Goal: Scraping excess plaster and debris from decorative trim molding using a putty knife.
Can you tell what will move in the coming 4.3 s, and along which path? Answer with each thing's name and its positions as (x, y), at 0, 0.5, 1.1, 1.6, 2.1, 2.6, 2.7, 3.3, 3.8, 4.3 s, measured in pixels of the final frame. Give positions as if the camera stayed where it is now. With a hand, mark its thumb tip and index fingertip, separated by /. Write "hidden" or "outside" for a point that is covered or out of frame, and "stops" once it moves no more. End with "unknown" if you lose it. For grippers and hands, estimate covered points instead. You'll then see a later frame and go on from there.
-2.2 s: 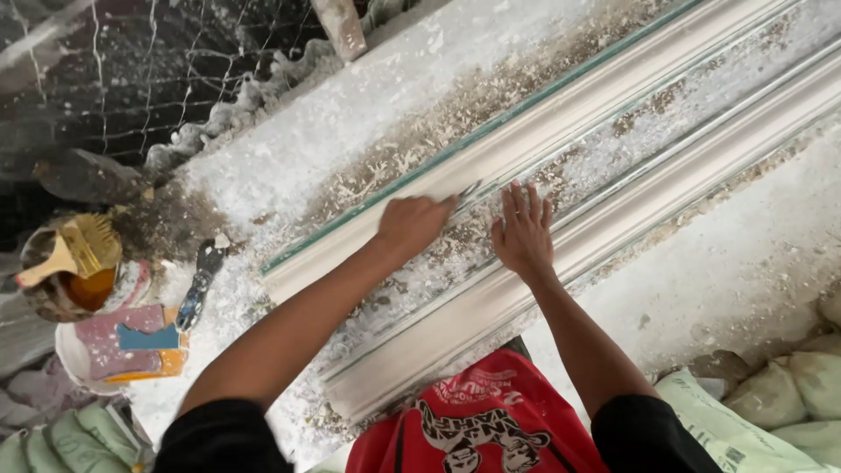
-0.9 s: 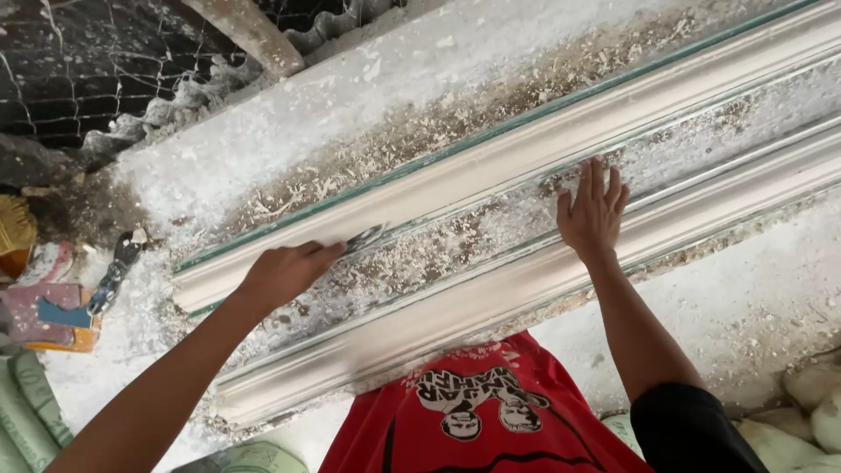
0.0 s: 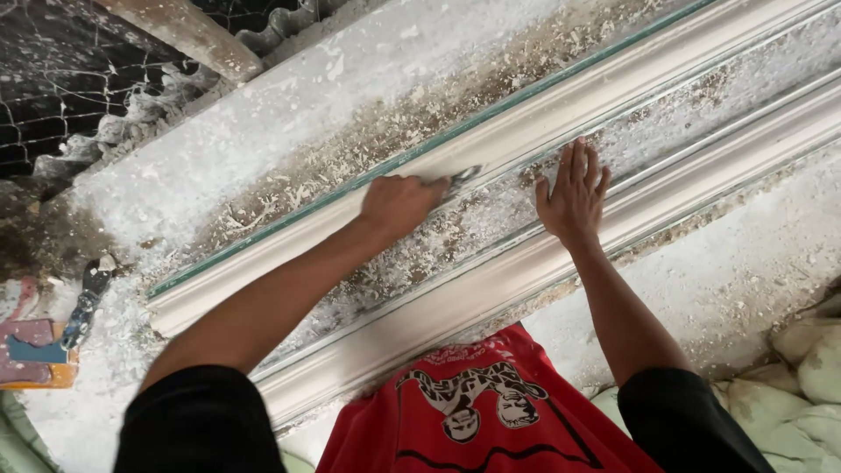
putty knife with purple handle: (451, 181) (473, 177) (556, 124) (510, 151) (561, 133) (706, 68) (635, 102) (816, 4) (727, 53) (824, 2)
left hand: (435, 201)/(446, 190) (460, 192)/(470, 180) (549, 131)/(534, 152) (489, 172)/(505, 151) (531, 155)/(556, 131) (676, 90)/(706, 63) (601, 129)/(631, 101) (787, 19)/(781, 19) (715, 63)/(717, 50) (823, 16)/(794, 36)
right hand: (544, 178)/(574, 144) (539, 178)/(569, 144) (537, 179)/(561, 152) (578, 168)/(589, 137) (742, 74)/(772, 38) (754, 76)/(777, 43) (757, 74)/(780, 42) (763, 78)/(789, 50) outside outside

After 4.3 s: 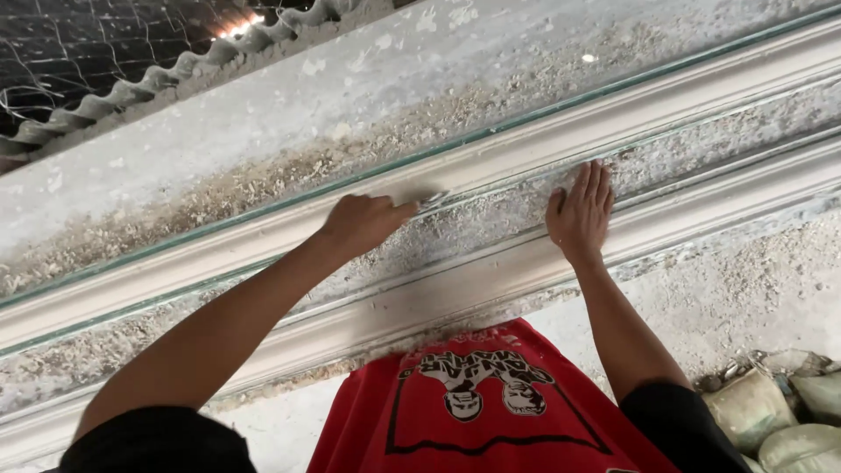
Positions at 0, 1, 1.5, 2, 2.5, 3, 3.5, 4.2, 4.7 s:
putty knife with purple handle: (420, 204) (507, 186) (444, 200) (501, 185) (614, 172) (665, 156) (680, 143) (642, 174) (616, 196)
left hand: (408, 219)/(394, 229) (489, 195)/(506, 183) (415, 214)/(442, 198) (473, 200)/(495, 183) (598, 190)/(592, 188) (660, 169)/(634, 174) (651, 154)/(670, 138) (731, 124)/(733, 125) (577, 217)/(606, 193)
right hand: (561, 190)/(590, 163) (571, 198)/(603, 173) (573, 199)/(604, 176) (579, 205)/(606, 177) (798, 151)/(803, 138) (793, 138)/(826, 105) (790, 135)/(832, 109) (789, 139)/(830, 113) (787, 148)/(828, 120)

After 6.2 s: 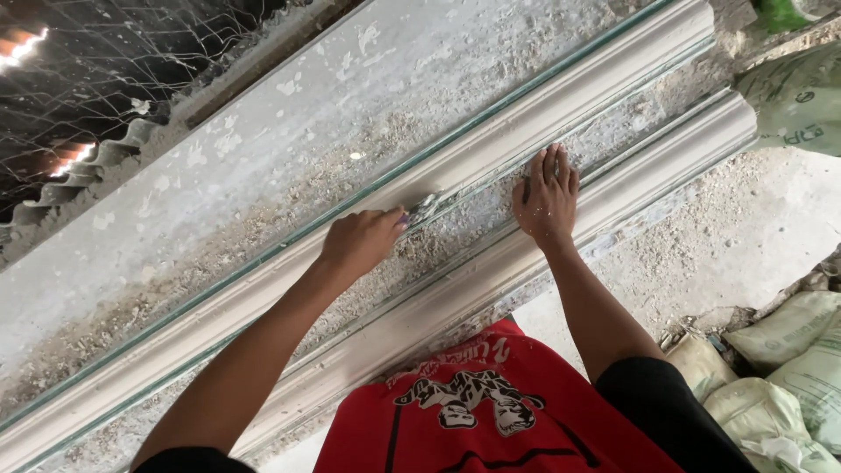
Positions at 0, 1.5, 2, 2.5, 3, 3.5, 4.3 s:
putty knife with purple handle: (410, 215) (437, 198) (440, 201) (442, 203) (452, 186) (483, 175) (544, 134)
left hand: (407, 226)/(406, 210) (423, 213)/(431, 201) (462, 180)/(458, 194) (429, 219)/(436, 203) (439, 198)/(445, 186) (472, 186)/(469, 184) (535, 145)/(535, 140)
right hand: (523, 181)/(544, 150) (524, 184)/(546, 154) (523, 188)/(547, 158) (522, 189)/(547, 157) (517, 188)/(543, 160) (510, 198)/(544, 160) (515, 195)/(534, 169)

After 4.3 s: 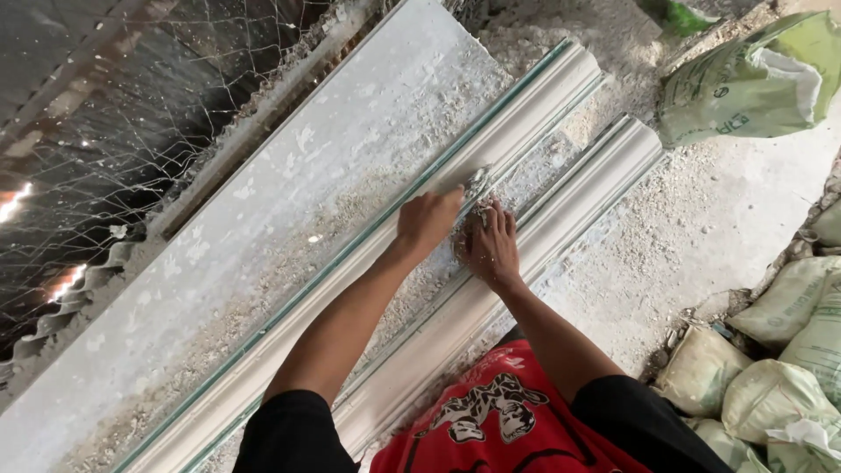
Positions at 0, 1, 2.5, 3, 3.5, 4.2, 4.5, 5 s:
putty knife with purple handle: (465, 187) (516, 131) (569, 68) (429, 435) outside outside outside outside
left hand: (459, 198)/(461, 193) (506, 148)/(497, 157) (563, 95)/(560, 77) (461, 423)/(436, 429) outside outside outside outside
right hand: (463, 242)/(472, 214) (567, 104)/(580, 79) (550, 125)/(551, 111) (541, 136)/(539, 132) (528, 392)/(503, 385) outside outside outside

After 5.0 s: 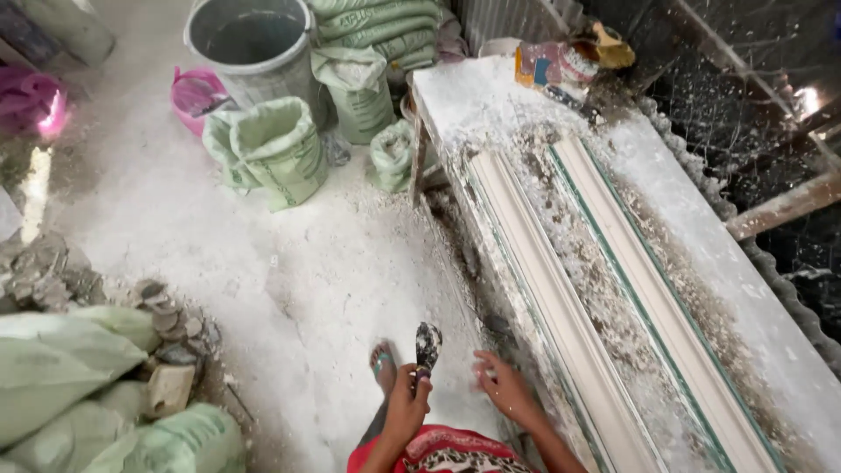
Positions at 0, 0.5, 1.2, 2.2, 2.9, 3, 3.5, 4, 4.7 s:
putty knife with purple handle: (424, 361) (405, 223) (483, 129) (491, 139) (483, 137) (490, 134) (460, 105) (476, 102) (507, 154)
left hand: (425, 378)/(418, 367) (405, 220)/(398, 232) (469, 124)/(479, 109) (472, 138)/(474, 135) (466, 126)/(468, 124) (471, 129)/(473, 126) (450, 104)/(452, 102) (455, 124)/(460, 105) (458, 123)/(464, 100)
right hand: (473, 380)/(474, 365) (441, 265)/(445, 267) (485, 153)/(491, 134) (489, 141)/(491, 131) (479, 145)/(484, 131) (482, 142)/(487, 126) (465, 120)/(469, 106) (473, 114)/(475, 119) (502, 154)/(502, 160)

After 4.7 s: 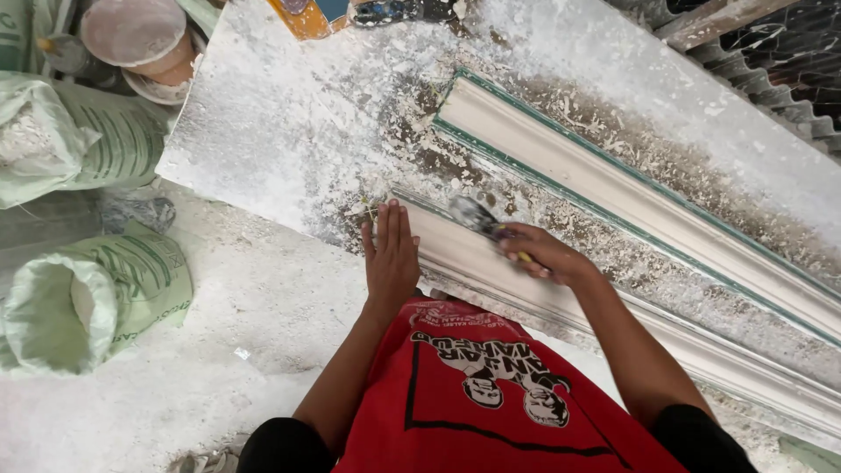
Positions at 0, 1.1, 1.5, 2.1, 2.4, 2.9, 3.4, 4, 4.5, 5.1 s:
putty knife with purple handle: (493, 229) (432, 221) (386, 215) (418, 225) (403, 228) (368, 212) (396, 221) (396, 218) (527, 266) (511, 268)
left hand: (415, 238)/(400, 208) (425, 247)/(419, 233) (373, 223)/(383, 208) (398, 227)/(422, 219) (365, 215)/(390, 214) (343, 207)/(370, 202) (376, 216)/(396, 211) (373, 213)/(391, 206) (502, 263)/(505, 259) (486, 259)/(489, 254)
right hand: (495, 243)/(487, 230) (513, 313)/(528, 284) (531, 296)/(589, 313) (513, 301)/(581, 311) (510, 300)/(582, 310) (514, 297)/(585, 321) stops

